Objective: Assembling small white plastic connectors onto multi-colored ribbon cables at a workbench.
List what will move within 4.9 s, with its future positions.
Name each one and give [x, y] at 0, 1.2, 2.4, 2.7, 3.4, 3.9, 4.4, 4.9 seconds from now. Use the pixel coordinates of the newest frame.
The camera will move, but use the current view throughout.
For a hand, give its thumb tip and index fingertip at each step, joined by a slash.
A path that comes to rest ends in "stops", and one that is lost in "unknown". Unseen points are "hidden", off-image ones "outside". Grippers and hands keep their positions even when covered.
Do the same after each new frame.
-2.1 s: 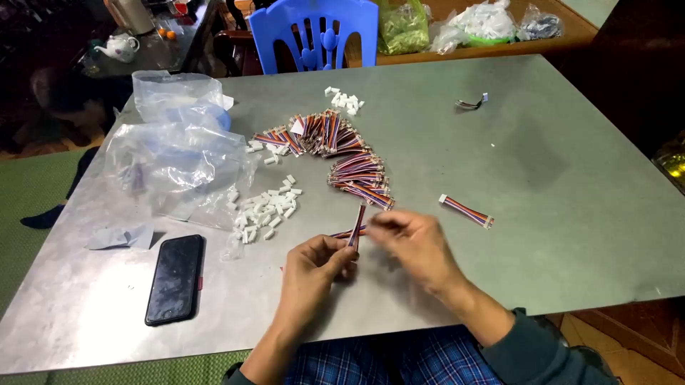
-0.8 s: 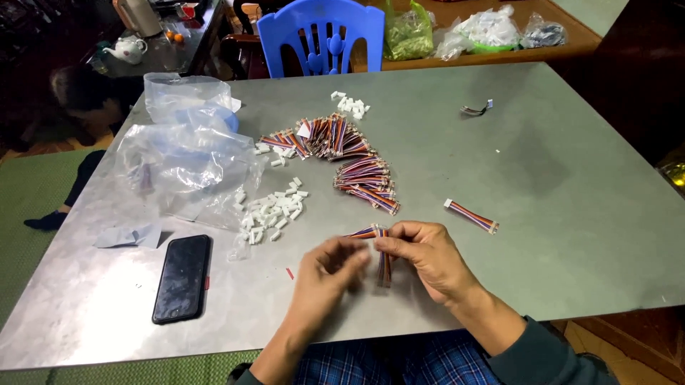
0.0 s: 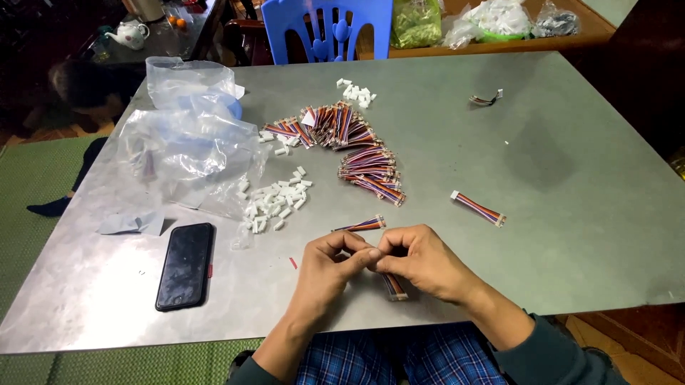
multi-colored ribbon cable: [391, 278] [386, 236] [386, 242] [387, 243] [383, 251] [378, 248] stops
small white plastic connector: hidden hidden [363, 235] [365, 237] [372, 247] [368, 246] stops
left hand: [383, 252]/[373, 252] [296, 225]/[294, 219] [360, 234]/[372, 224] [363, 235]/[375, 226] [370, 249]/[376, 232] [369, 251]/[374, 235] [365, 251]/[373, 235] [363, 248]/[370, 235]
right hand: [371, 269]/[376, 271] [377, 238]/[376, 242] [377, 241]/[371, 250] [379, 241]/[374, 250] [380, 254]/[381, 259] [377, 254]/[375, 255] [374, 256]/[377, 258] [377, 251]/[372, 252]

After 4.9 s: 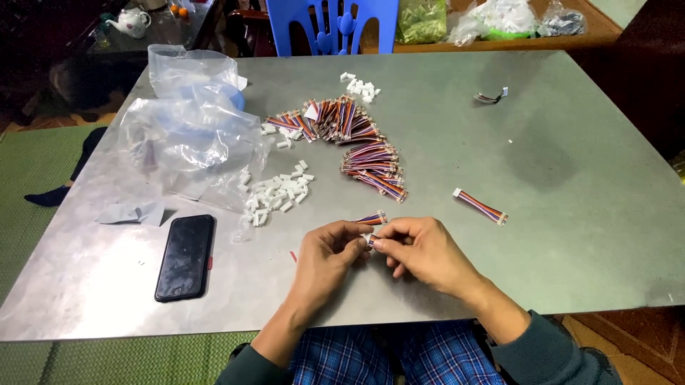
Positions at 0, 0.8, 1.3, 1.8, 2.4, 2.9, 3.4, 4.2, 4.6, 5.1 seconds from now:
multi-colored ribbon cable: [381, 242] [373, 240] [372, 242] [458, 212] [477, 209] stops
multi-colored ribbon cable: [367, 220] [367, 220] [367, 220] [364, 220] [379, 211] [384, 211] [384, 220] [387, 259] [391, 268] [377, 232]
small white plastic connector: [367, 240] [368, 233] hidden hidden [449, 209] stops
left hand: [365, 243]/[372, 230] [364, 231]/[363, 247] [362, 229]/[360, 250] [347, 232]/[343, 225] [382, 240]/[379, 238] [380, 238]/[378, 243] [383, 246]/[379, 252] [383, 237]/[376, 241] [383, 239]/[377, 247] [372, 226]/[372, 233]
right hand: [379, 246]/[373, 248] [369, 241]/[370, 254] [366, 242]/[373, 255] [436, 221]/[441, 209] [377, 226]/[379, 229] [374, 230]/[374, 235] [373, 234]/[379, 242] [378, 249]/[384, 258] [372, 254]/[391, 261] [373, 234]/[373, 243]

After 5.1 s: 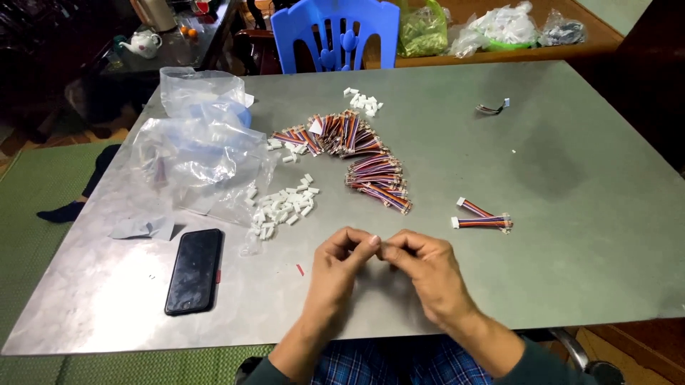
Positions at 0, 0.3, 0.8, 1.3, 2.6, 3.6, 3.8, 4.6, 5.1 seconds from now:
multi-colored ribbon cable: [382, 248] [386, 245] [392, 242] [394, 240] [393, 250] [388, 251] [387, 252] [396, 252] [387, 249]
small white plastic connector: hidden hidden hidden [373, 235] [382, 247] [378, 249] [377, 249] [372, 243] [376, 242]
left hand: [378, 240]/[377, 248] [298, 225]/[289, 217] [371, 244]/[376, 238] [369, 234]/[377, 228] [380, 245]/[385, 240] [377, 254]/[380, 241] [376, 252]/[381, 241] [370, 248]/[374, 236] [374, 239]/[380, 245]
right hand: [379, 248]/[378, 257] [381, 245]/[382, 251] [386, 242]/[387, 253] [388, 241]/[383, 249] [389, 249]/[396, 262] [390, 256]/[389, 260] [389, 256]/[387, 260] [385, 253]/[383, 253] [380, 249]/[372, 258]

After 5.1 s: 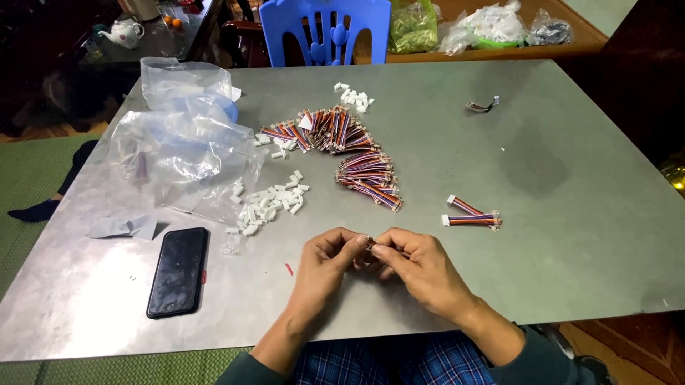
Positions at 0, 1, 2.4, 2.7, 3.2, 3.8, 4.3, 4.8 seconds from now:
multi-colored ribbon cable: [380, 248] [373, 249] [473, 232] stops
multi-colored ribbon cable: hidden hidden [377, 212] [384, 217] [390, 239] [390, 277] [377, 235] [384, 234]
small white plastic connector: [368, 241] [371, 242] hidden [444, 228] stops
left hand: [366, 238]/[372, 244] [365, 235]/[361, 257] [376, 237]/[379, 245] [381, 242]/[383, 255] [387, 260]/[385, 271] [381, 252]/[375, 259] [369, 233]/[370, 223] [302, 221]/[305, 219]
right hand: [372, 248]/[364, 257] [369, 251]/[376, 263] [376, 234]/[373, 231] [375, 239]/[374, 246] [385, 230]/[403, 243] [373, 264]/[389, 272] [375, 238]/[374, 246] [375, 234]/[382, 244]

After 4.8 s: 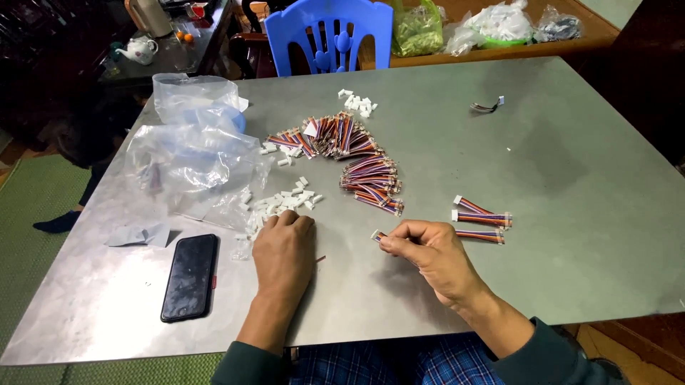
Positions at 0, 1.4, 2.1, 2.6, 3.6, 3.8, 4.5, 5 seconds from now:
multi-colored ribbon cable: [385, 241] [397, 248] [388, 255] [387, 251] [389, 252] [380, 249] [378, 249] [375, 254]
small white plastic connector: hidden [373, 242] [378, 249] [372, 249] [368, 246] [370, 245] [372, 244] [411, 228]
left hand: [308, 229]/[310, 227] [371, 243]/[377, 234] [377, 253]/[380, 240] [374, 255]/[377, 241] [368, 253]/[371, 240] [372, 250]/[373, 238] [370, 238]/[374, 258] [373, 240]/[370, 260]
right hand: [377, 240]/[384, 250] [383, 248]/[381, 257] [386, 260]/[385, 265] [382, 256]/[380, 256] [382, 258]/[374, 255] [383, 248]/[377, 255] [378, 246]/[377, 258] [376, 253]/[385, 268]

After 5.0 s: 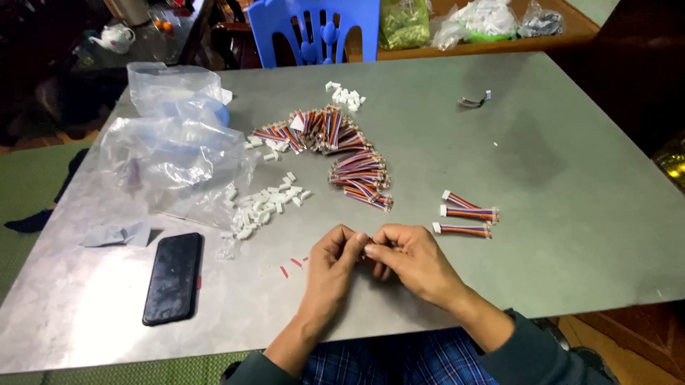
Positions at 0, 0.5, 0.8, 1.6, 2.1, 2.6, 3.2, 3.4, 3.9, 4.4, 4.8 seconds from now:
multi-colored ribbon cable: [365, 248] [452, 210] [453, 214] [458, 228] stops
multi-colored ribbon cable: hidden hidden hidden [359, 217] [359, 223] [344, 228] [324, 209] [333, 209] [375, 226] [380, 250] [373, 279]
small white plastic connector: [401, 222] [433, 209] hidden hidden [432, 212] stops
bunch of ribbon cables: [360, 178] [360, 178] [360, 178] [360, 189] [369, 197] [361, 202] [358, 183] [355, 185] [363, 188] stops
left hand: [363, 234]/[360, 254] [317, 218]/[294, 194] [335, 220]/[323, 217] [349, 241]/[342, 250] [356, 230]/[361, 254] [344, 240]/[345, 246] [317, 226]/[330, 222] [342, 231]/[344, 222] [375, 247]/[355, 241] [371, 251]/[363, 233] [367, 248]/[364, 250]
right hand: [366, 247]/[375, 263] [435, 214]/[445, 218] [404, 206]/[406, 205] [365, 225]/[376, 222] [366, 243]/[367, 238] [366, 245]/[360, 202] [362, 198]/[373, 188] [358, 194]/[362, 182] [369, 247]/[372, 252] [371, 242]/[386, 257] [359, 264]/[374, 274]

